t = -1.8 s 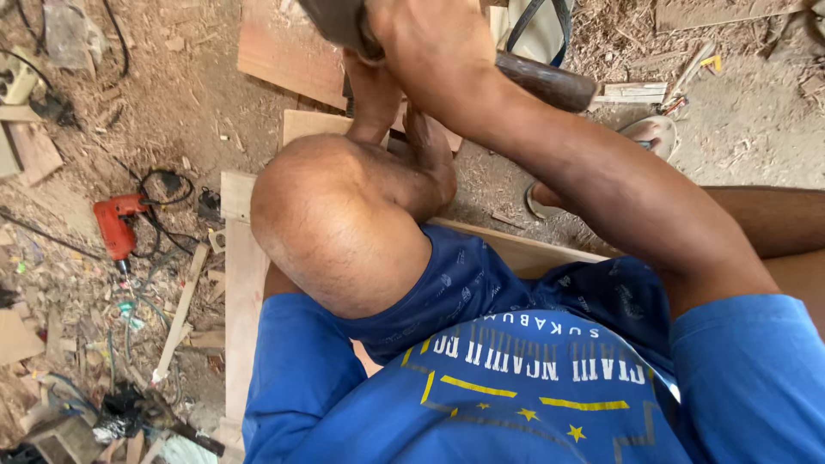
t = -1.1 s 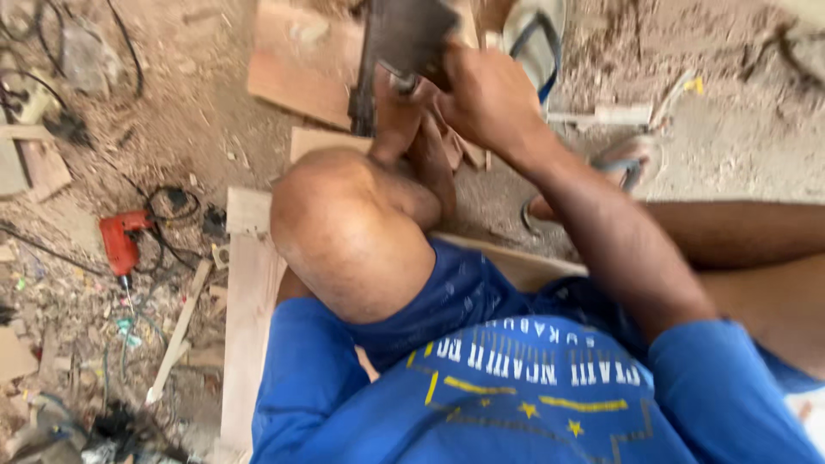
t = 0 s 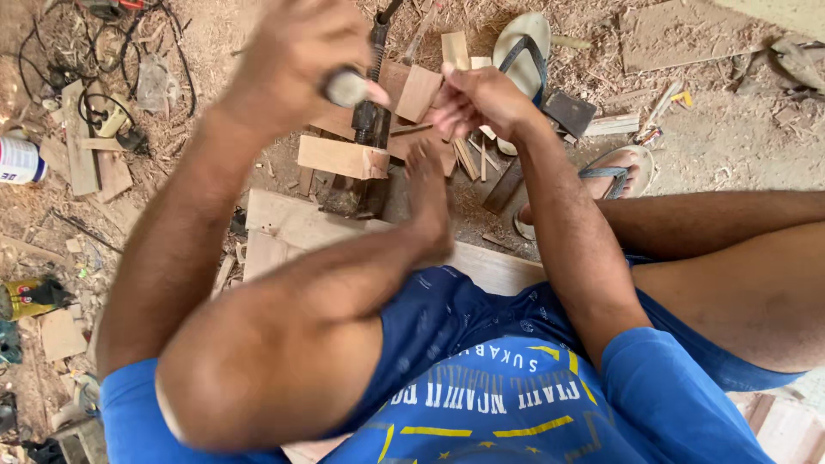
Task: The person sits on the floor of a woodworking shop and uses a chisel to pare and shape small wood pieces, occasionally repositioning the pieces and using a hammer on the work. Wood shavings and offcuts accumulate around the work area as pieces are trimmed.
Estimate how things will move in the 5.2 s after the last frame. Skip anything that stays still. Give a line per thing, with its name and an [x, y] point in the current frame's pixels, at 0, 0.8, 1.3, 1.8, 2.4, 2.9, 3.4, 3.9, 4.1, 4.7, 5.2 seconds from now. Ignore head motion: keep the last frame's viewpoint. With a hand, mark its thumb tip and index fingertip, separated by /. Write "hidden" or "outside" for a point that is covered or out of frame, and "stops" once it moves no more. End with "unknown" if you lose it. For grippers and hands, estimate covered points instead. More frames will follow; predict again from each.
chisel: [346, 88] [565, 117] [499, 145] [510, 159] [489, 165] [484, 169] [478, 140] [482, 145] [500, 130] [473, 101] [474, 111]
thin pale wooden stick: [464, 107] [464, 107] [434, 125] [460, 137] [463, 142] [459, 130] [446, 133] [445, 129] [448, 131] [454, 132] [444, 123]
left hand: [379, 93]/[360, 78] [483, 137]/[479, 131] [433, 141]/[430, 134] [472, 166]/[468, 157] [483, 165]/[478, 165] [481, 164]/[479, 166] [459, 149]/[456, 153] [457, 149]/[458, 160] [462, 151]/[456, 156] [470, 153]/[458, 143] [454, 155]/[441, 143]
right hand: [451, 67]/[443, 103] [563, 153]/[578, 115] [509, 177]/[513, 156] [514, 199]/[528, 176] [500, 202]/[508, 179] [488, 201]/[497, 176] [477, 158]/[486, 140] [483, 169]/[498, 154] [503, 163]/[516, 158] [461, 134]/[482, 116] [480, 123]/[485, 120]

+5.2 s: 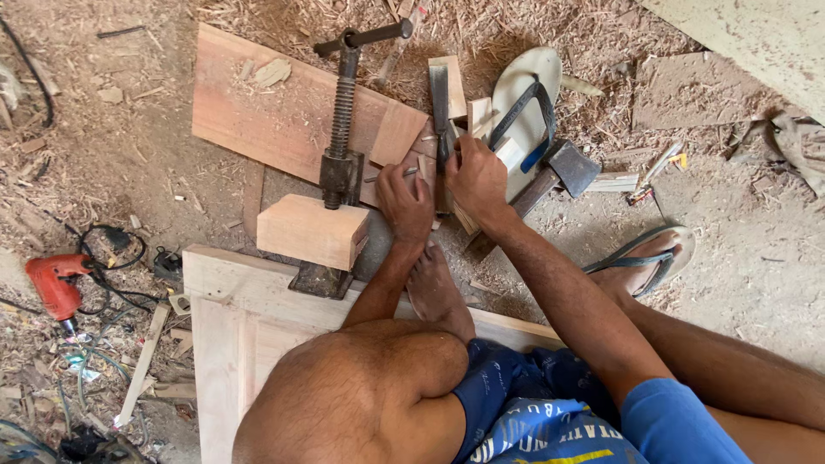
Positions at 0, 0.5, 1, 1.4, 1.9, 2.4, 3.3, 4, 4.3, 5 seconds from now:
chisel: [442, 129] [445, 140] [454, 126] [472, 106] [458, 83] [458, 68] [451, 93] [445, 102] [449, 124] [355, 170]
pinkish wood block: [397, 134] [384, 133] [387, 154] [380, 150] [376, 153] [431, 125] stops
thin pale wooden stick: [423, 171] [423, 171] [423, 171] [423, 171] [410, 179] [398, 186] hidden [418, 191] stops
thin greyish wooden stick: [391, 175] [391, 175] [391, 175] [391, 175] [391, 175] [391, 175] [391, 175] [378, 142] [376, 139] [365, 140]
left hand: [419, 178]/[405, 166] [410, 148]/[368, 127] [426, 167]/[376, 151] [415, 169]/[395, 155] [423, 169]/[408, 165] [408, 186]/[405, 182] [441, 147]/[412, 97] [427, 140]/[413, 120] [423, 157]/[409, 132] [389, 175]/[374, 158]
right hand: [453, 150]/[458, 146] [485, 163]/[492, 162] [445, 178]/[470, 166] [470, 138]/[482, 132] [455, 122]/[464, 114] [456, 110]/[461, 95] [483, 123]/[470, 88] [480, 128]/[468, 97] [469, 148]/[462, 118] [486, 180]/[524, 184]

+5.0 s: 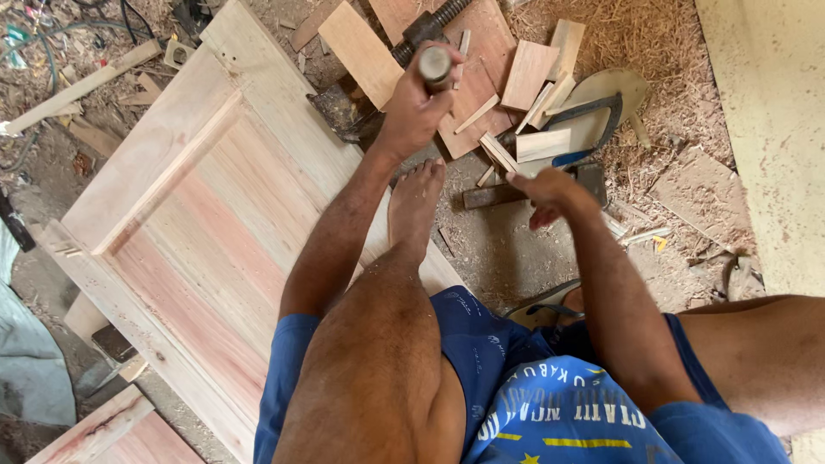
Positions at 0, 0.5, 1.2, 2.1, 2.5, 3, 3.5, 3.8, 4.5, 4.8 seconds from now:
hatchet-style hammer with wooden handle: [528, 192] [545, 195] [575, 205] outside outside [581, 167] [565, 189] [568, 177] [625, 207] [586, 229]
chisel: [434, 67] [442, 57] outside outside outside outside [497, 86] [524, 118] [531, 119] [536, 111]
pinkish wood block: [528, 75] [528, 75] [528, 75] [528, 75] [528, 75] [528, 75] [584, 58] [572, 53] stops
left hand: [461, 90]/[461, 66] [481, 63]/[461, 63] outside outside outside outside [514, 85]/[521, 72] [532, 117]/[546, 113] [547, 168]/[561, 161] [560, 148]/[556, 138]
right hand: [513, 170]/[534, 198] [541, 168]/[538, 180] [552, 186]/[549, 191] [577, 13]/outside [568, 31]/outside [554, 152]/[573, 156] [561, 70]/[614, 32] [542, 148]/[555, 155] [596, 207]/[602, 205] [566, 207]/[574, 209]

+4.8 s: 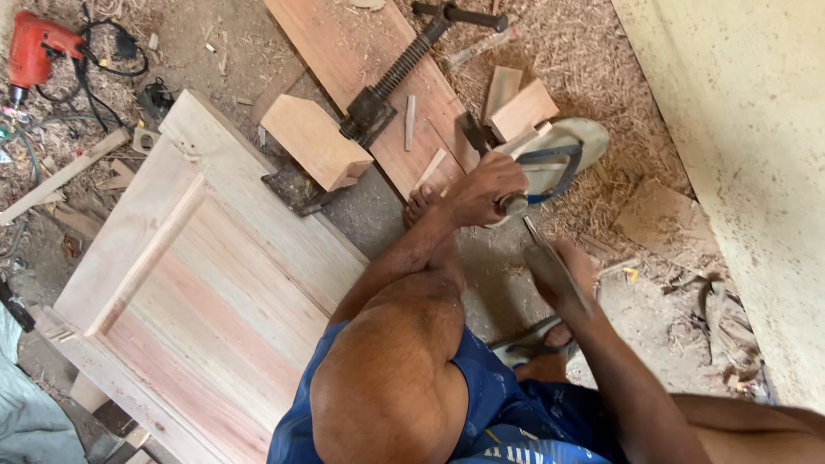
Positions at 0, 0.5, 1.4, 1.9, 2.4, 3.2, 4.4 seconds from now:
hatchet-style hammer with wooden handle: [557, 277] [540, 253] [534, 243] [543, 243] [548, 210] [526, 38] [544, 250]
chisel: [494, 168] [483, 165] [484, 160] [404, 133] [436, 78] [448, 58] [589, 206]
left hand: [521, 200]/[516, 192] [509, 205]/[514, 199] [510, 198]/[511, 193] [423, 147]/[414, 138] [459, 92]/[453, 89] [468, 80]/[464, 75] [442, 179]/[429, 150]
right hand: [538, 251]/[546, 252] [537, 252]/[542, 243] [531, 238]/[537, 220] [529, 244]/[533, 230] [527, 210]/[527, 197] [516, 57]/[523, 80] [573, 201]/[569, 185]

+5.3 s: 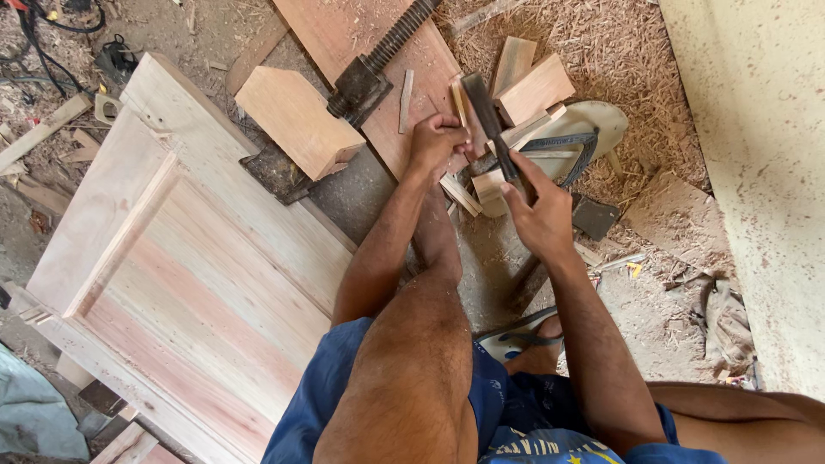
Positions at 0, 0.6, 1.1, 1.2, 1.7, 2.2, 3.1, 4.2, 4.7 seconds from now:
chisel: [498, 144] [480, 137] [495, 154] [486, 153] [481, 185] [479, 176] [479, 176] [499, 141] [478, 150]
thin pale wooden stick: [460, 110] [458, 109] [462, 100] [459, 96] [460, 94] [461, 89] [459, 92] [456, 104] [459, 103]
right hand: [503, 189]/[516, 155] [486, 169]/[495, 138] [497, 189]/[509, 160] [490, 195]/[503, 166] [482, 221]/[495, 193] [477, 207]/[489, 176] [470, 176]/[481, 142] [498, 169]/[513, 140] [472, 168]/[487, 134]

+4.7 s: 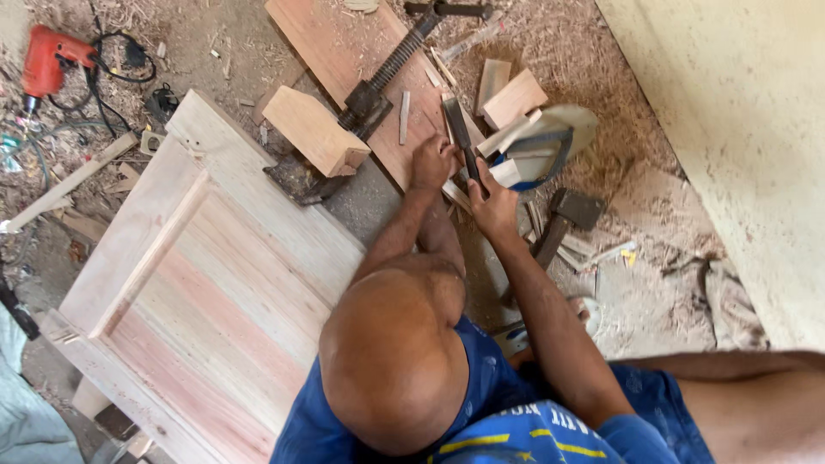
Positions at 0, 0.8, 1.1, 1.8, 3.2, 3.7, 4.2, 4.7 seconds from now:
chisel: [467, 152] [472, 190] [471, 186] [466, 161] [471, 164] [464, 148] [478, 131] [501, 124]
thin pale wooden stick: [449, 120] [452, 120] [452, 115] [447, 106] [449, 120] [448, 113] [446, 111] [386, 5]
left hand: [460, 133]/[454, 130] [450, 152]/[453, 145] [452, 150]/[454, 141] [449, 137]/[451, 134] [457, 135]/[451, 134] [455, 135]/[449, 136] [454, 130]/[456, 126] [376, 1]/[378, 11]
right hand: [463, 168]/[474, 139] [474, 219]/[485, 193] [474, 207]/[486, 183] [473, 195]/[481, 169] [475, 191]/[484, 167] [469, 174]/[478, 151] [484, 156]/[491, 135] [501, 137]/[507, 112]

